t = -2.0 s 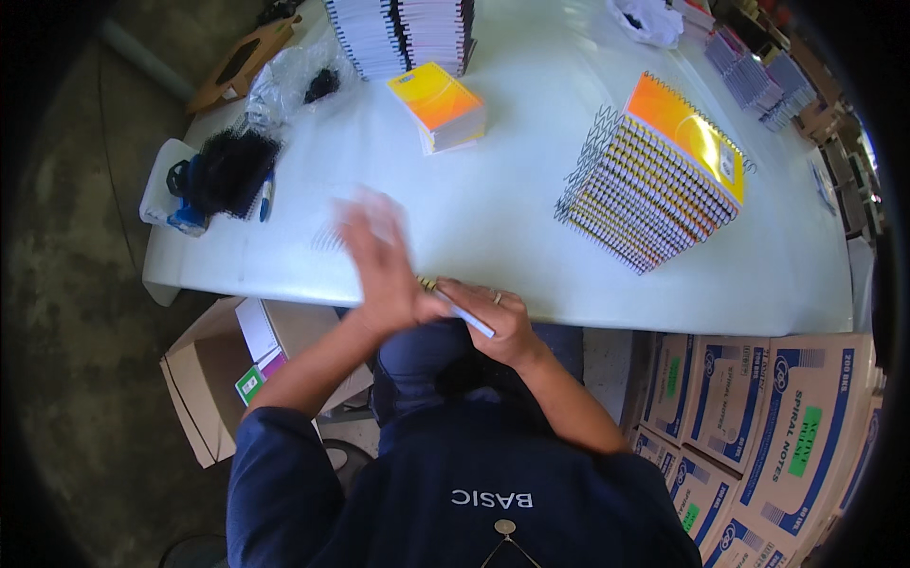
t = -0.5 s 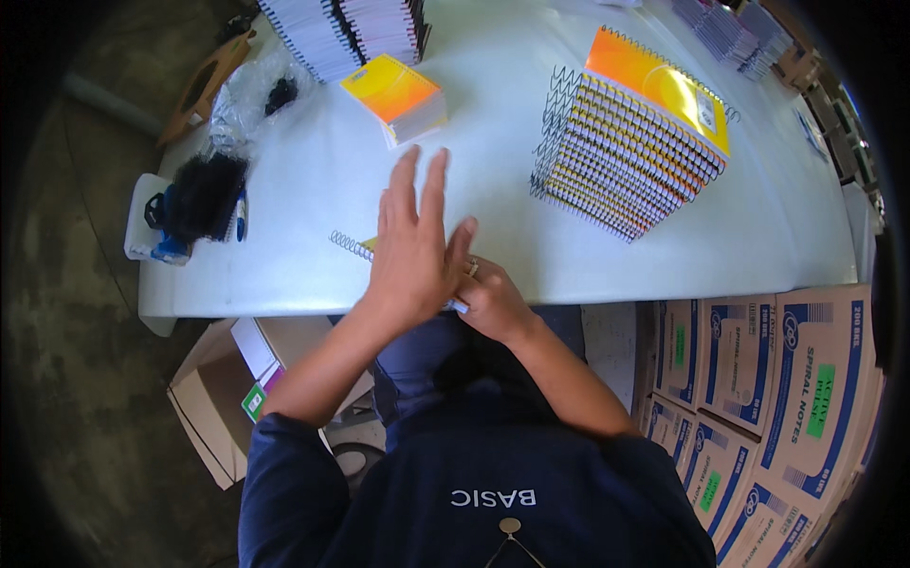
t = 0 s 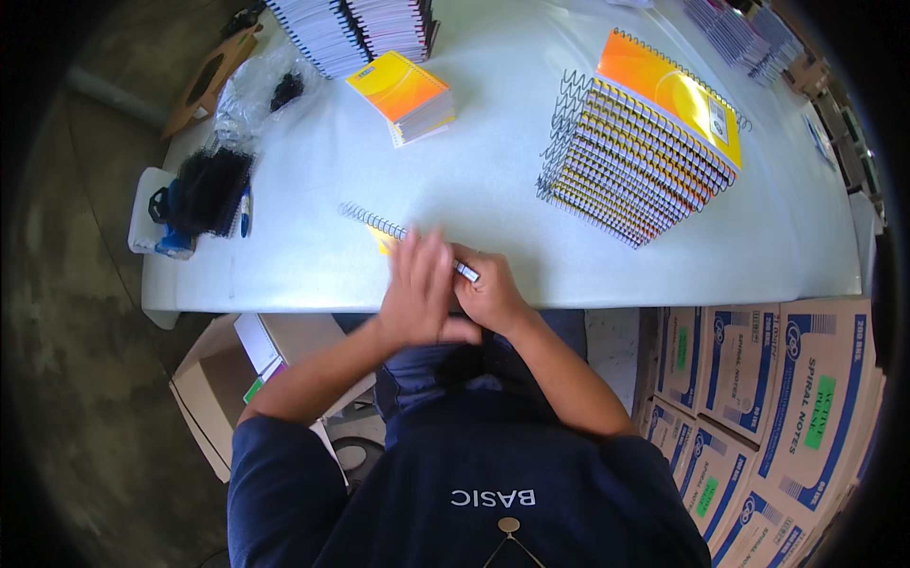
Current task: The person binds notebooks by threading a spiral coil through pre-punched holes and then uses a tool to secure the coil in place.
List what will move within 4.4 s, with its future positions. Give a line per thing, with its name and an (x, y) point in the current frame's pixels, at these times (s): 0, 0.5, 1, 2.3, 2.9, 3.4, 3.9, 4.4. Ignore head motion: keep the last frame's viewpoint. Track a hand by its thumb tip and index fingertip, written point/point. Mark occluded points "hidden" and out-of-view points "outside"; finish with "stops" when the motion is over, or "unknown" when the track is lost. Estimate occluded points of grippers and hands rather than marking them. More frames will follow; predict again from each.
yellow-orange notebook: (424, 256) (426, 267) (423, 266) (686, 100) stops
black spiral coil: (398, 233) (403, 258) (404, 258) (673, 123) stops
yellow-orange notebook: (397, 85) (397, 85) (397, 85) (397, 85) (482, 213) (479, 231) stops
bunch of black spiral coils: hidden hidden hidden hidden hidden (230, 170) (315, 166) (306, 174)
blue-handled pliers: (245, 212) (245, 212) (245, 212) hidden hidden hidden (339, 222) (340, 206)
left hand: (474, 338)/(449, 249) (465, 276)/(473, 250) (464, 280)/(463, 262) (510, 38)/(485, 31) (425, 225)/(398, 176) (256, 175)/(232, 178) (340, 173)/(285, 146) (328, 188)/(277, 172)
right hand: (440, 279)/(427, 247) (441, 274)/(436, 255) (440, 274)/(434, 263) (744, 215)/(756, 196) (495, 227)/(487, 205) (495, 238)/(484, 218) stops

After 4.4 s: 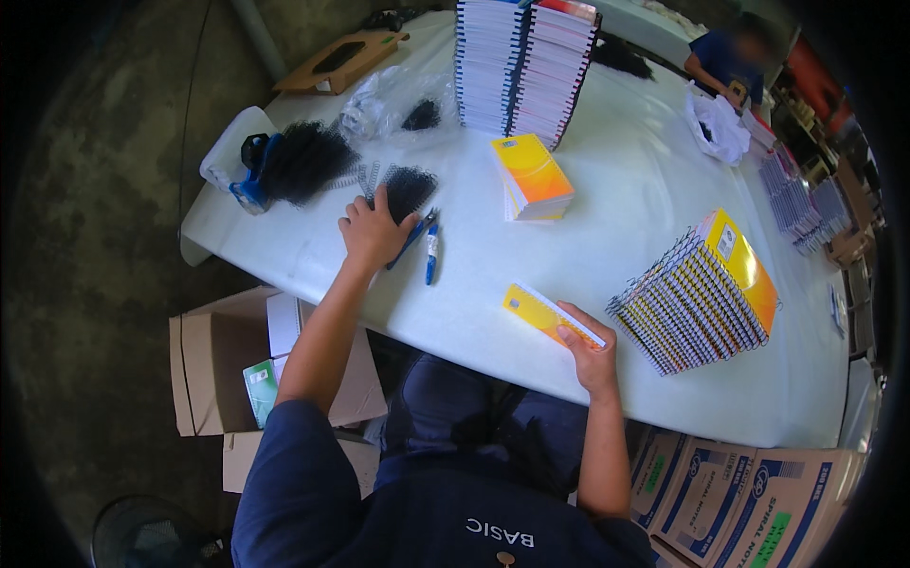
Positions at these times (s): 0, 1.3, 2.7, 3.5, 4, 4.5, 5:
bunch of black spiral coils: (398, 199) (384, 198) (383, 210) (428, 223) (376, 180) (416, 241) (403, 218)
blue-handled pliers: (421, 243) (362, 197) stops
left hand: (418, 223)/(376, 185) (342, 181)/(333, 184) (410, 222)/(370, 175) (435, 196)/(444, 205) (349, 154)/(363, 155) (470, 251)/(449, 207) (495, 300)/(484, 263)

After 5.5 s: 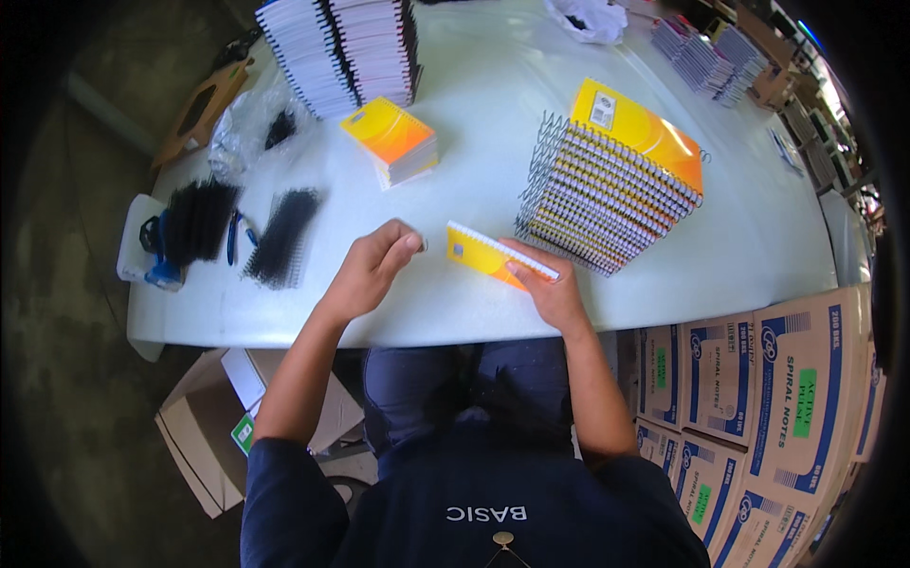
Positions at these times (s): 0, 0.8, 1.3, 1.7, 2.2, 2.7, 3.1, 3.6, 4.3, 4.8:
yellow-orange notebook: (500, 257) (498, 260) (492, 267) (491, 269) (462, 288) (442, 314) (450, 296) (449, 299) (447, 315) (442, 317)
black spiral coil: (381, 261) (393, 242) (383, 244) (383, 243) (372, 241) (343, 271) (347, 277) (346, 288) (353, 264) (360, 271)
left hand: (412, 234)/(414, 254) (441, 215)/(432, 253) (436, 239)/(429, 235) (427, 260)/(430, 239) (451, 310)/(395, 222) (425, 323)/(339, 248) (389, 284)/(395, 271) (385, 294)/(385, 274) (434, 357)/(391, 282) (436, 345)/(377, 263)
right hand: (510, 268)/(501, 245) (507, 269)/(499, 247) (502, 276)/(493, 254) (501, 277)/(493, 256) (481, 299)/(471, 274) (457, 321)/(449, 300) (467, 301)/(454, 283) (466, 307)/(452, 286) (466, 319)/(449, 299) (452, 324)/(441, 301)

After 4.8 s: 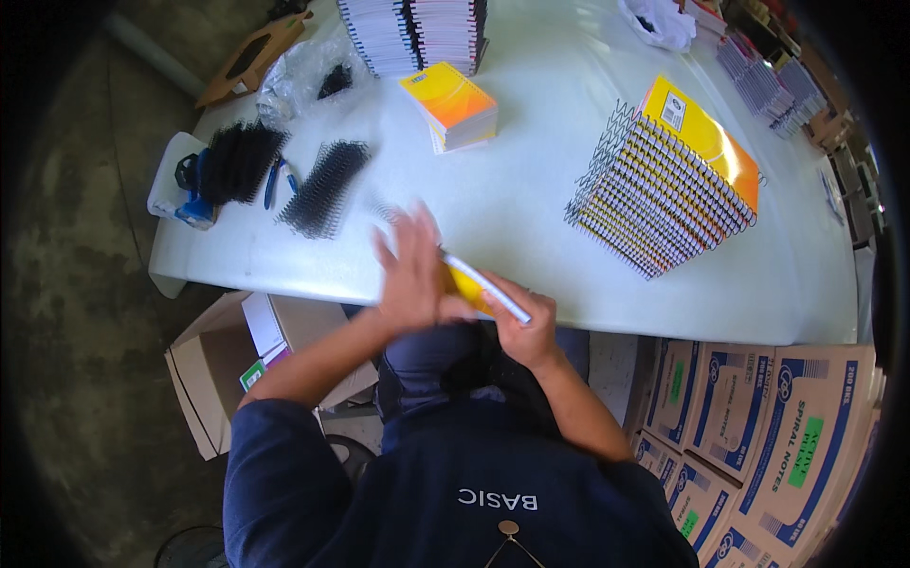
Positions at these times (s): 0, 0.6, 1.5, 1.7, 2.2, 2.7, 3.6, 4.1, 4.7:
yellow-orange notebook: (481, 288) (508, 270) (510, 255) (511, 254) (515, 259) (490, 288) (481, 295) (463, 268) (473, 256)
black spiral coil: (405, 227) (417, 232) (416, 222) (411, 219) (433, 213) (413, 240) (430, 257) (451, 242) (453, 241)
left hand: (469, 316)/(423, 222) (447, 250)/(443, 211) (446, 220)/(439, 229) (446, 216)/(444, 222) (498, 244)/(496, 170) (480, 350)/(461, 269) (474, 378)/(481, 298) (515, 347)/(517, 267) (501, 277)/(508, 254)
right hand: (490, 297)/(483, 271) (517, 278)/(509, 256) (522, 261)/(515, 242) (522, 260)/(515, 240) (525, 267)/(519, 244) (502, 290)/(495, 266) (490, 295)/(480, 265) (476, 294)/(471, 267) (481, 275)/(477, 260)

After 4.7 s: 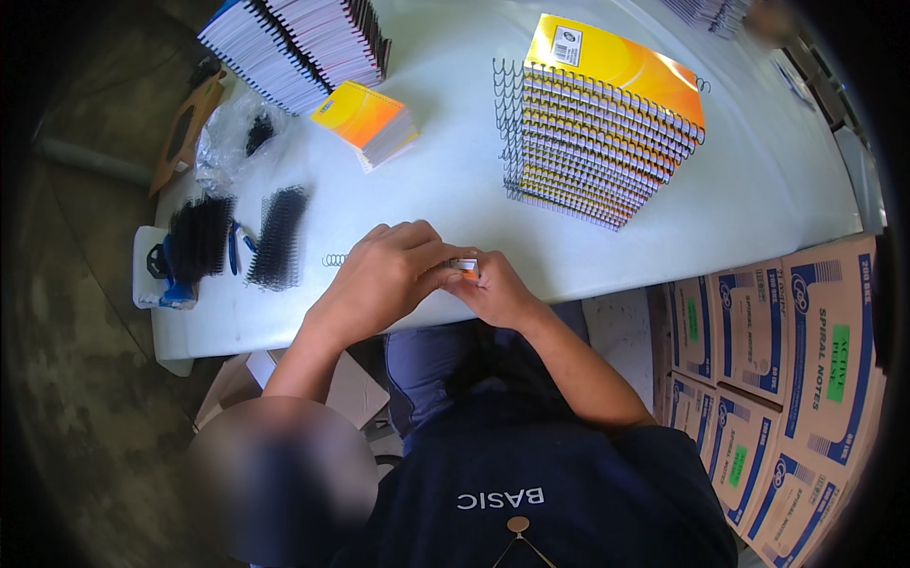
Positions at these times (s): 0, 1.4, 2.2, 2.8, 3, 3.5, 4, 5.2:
left hand: (449, 281)/(449, 256) (448, 265)/(445, 251) (449, 284)/(446, 248) (441, 282)/(448, 258) (466, 283)/(461, 229) (456, 279)/(464, 254) (441, 265)/(436, 246) (438, 246)/(433, 239)

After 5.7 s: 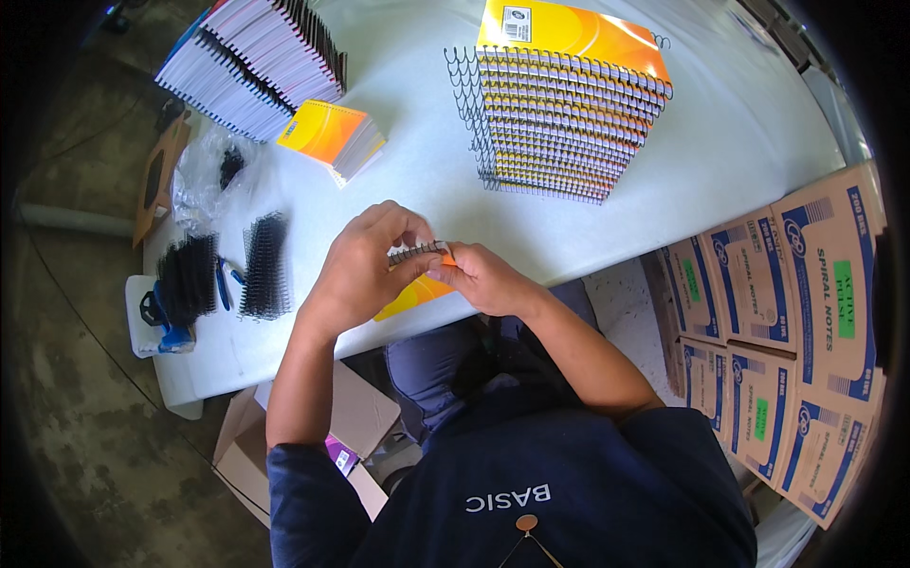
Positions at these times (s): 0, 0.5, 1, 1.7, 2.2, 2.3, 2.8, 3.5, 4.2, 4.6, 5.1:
yellow-orange notebook: (409, 283) (406, 280) (405, 271) (403, 294) outside outside (570, 33) (581, 32) stops
black spiral coil: (390, 263) (389, 269) (386, 266) (381, 290) hidden outside (575, 6) (587, 6) stops
yellow-orange notebook: (321, 132) (321, 132) (321, 132) (321, 132) (321, 132) (321, 132) (321, 132) (454, 216) (484, 226) (478, 221) (481, 212)
black spiral coil: hidden hidden hidden hidden hidden hidden hidden hidden (302, 240) (309, 250) (346, 245)
left hand: (431, 253)/(428, 235) (426, 272)/(419, 251) (441, 267)/(435, 249) (436, 274)/(420, 264) outside (582, 14)/outside (473, 16)/(475, 29) (470, 280)/(467, 249) (309, 227)/(296, 224) (321, 236)/(308, 235) (358, 223)/(367, 237)
right hand: (427, 271)/(417, 265) (428, 274)/(419, 267) (431, 271)/(425, 267) (430, 284)/(417, 276) (741, 72)/(759, 28) (736, 60)/(749, 38) (648, 54)/(646, 38) (459, 226)/(450, 214) (488, 231)/(469, 217) (480, 231)/(464, 213) (483, 224)/(469, 204)

